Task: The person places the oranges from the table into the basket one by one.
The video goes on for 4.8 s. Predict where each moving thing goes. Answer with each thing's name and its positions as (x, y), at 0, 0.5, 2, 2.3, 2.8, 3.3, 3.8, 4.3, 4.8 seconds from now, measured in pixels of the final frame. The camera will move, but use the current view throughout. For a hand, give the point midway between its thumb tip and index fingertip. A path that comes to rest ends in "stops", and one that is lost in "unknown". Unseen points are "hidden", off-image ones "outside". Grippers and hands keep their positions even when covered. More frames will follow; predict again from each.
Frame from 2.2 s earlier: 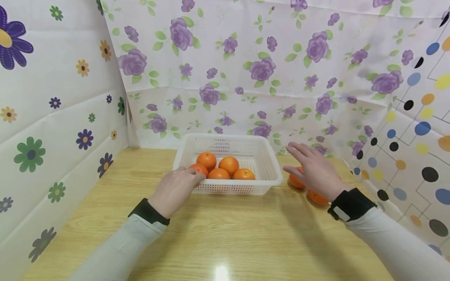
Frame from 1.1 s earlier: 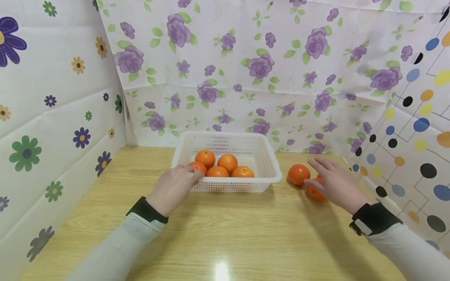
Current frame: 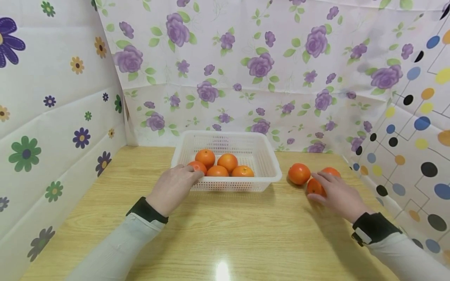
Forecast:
orange: (317, 189) (318, 189) (318, 192) (319, 193) (321, 194) (317, 191) (311, 188) (306, 182) (299, 176)
right hand: (305, 185) (305, 188) (307, 190) (307, 191) (308, 192) (306, 190) (300, 187) (295, 181) (288, 176)

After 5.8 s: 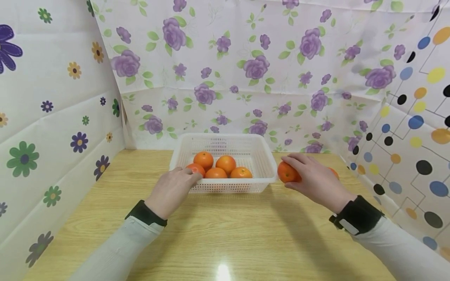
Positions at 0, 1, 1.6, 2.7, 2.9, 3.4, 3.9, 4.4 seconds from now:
orange: (290, 172) (283, 167) (278, 163) (270, 157) (268, 156) (263, 153) (259, 151) (257, 150)
right hand: (280, 172) (273, 166) (269, 163) (262, 157) (260, 156) (255, 153) (251, 151) (249, 149)

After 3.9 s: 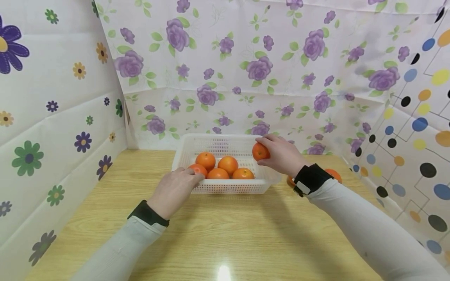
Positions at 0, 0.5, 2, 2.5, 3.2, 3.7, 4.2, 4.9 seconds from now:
orange: (262, 152) (260, 151) (253, 149) (249, 150) (247, 152) (247, 153) (246, 156) (245, 157)
right hand: (254, 152) (252, 150) (246, 150) (242, 150) (240, 152) (239, 154) stops

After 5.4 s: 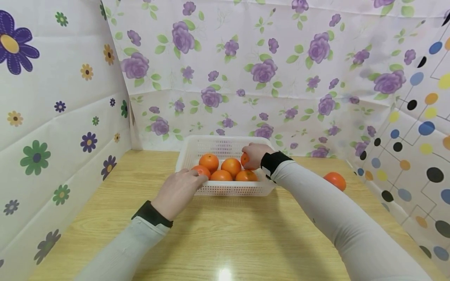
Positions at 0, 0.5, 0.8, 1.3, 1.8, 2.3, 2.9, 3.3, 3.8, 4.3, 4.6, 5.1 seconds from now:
orange: (249, 160) (249, 161) (250, 162) (251, 163) (254, 168) stops
right hand: (242, 160) (240, 159) (241, 160) (241, 161) (243, 160) (242, 161) (242, 159) (243, 157) (244, 156) (248, 154) (254, 154) (271, 155)

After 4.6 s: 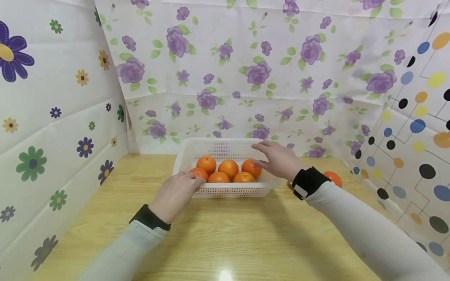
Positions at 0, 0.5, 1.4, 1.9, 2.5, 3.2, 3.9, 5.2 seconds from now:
right hand: (250, 155) (267, 156) (291, 163) (292, 168) (290, 169) (287, 172) (288, 176) (288, 176)

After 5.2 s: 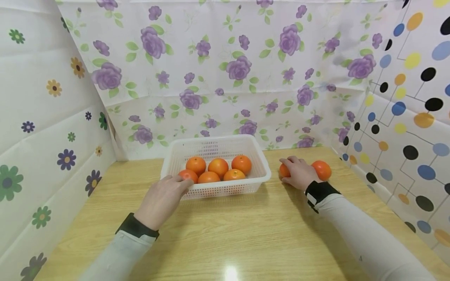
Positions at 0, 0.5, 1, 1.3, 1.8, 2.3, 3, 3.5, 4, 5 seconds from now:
orange: (288, 171) (288, 170) (289, 171) (290, 170) (290, 171) (287, 170) (285, 169) (282, 167) (274, 162) (255, 156)
right hand: (277, 169) (277, 169) (277, 169) (278, 169) (277, 170) (276, 170) (274, 169) (271, 167) (264, 163) (246, 158)

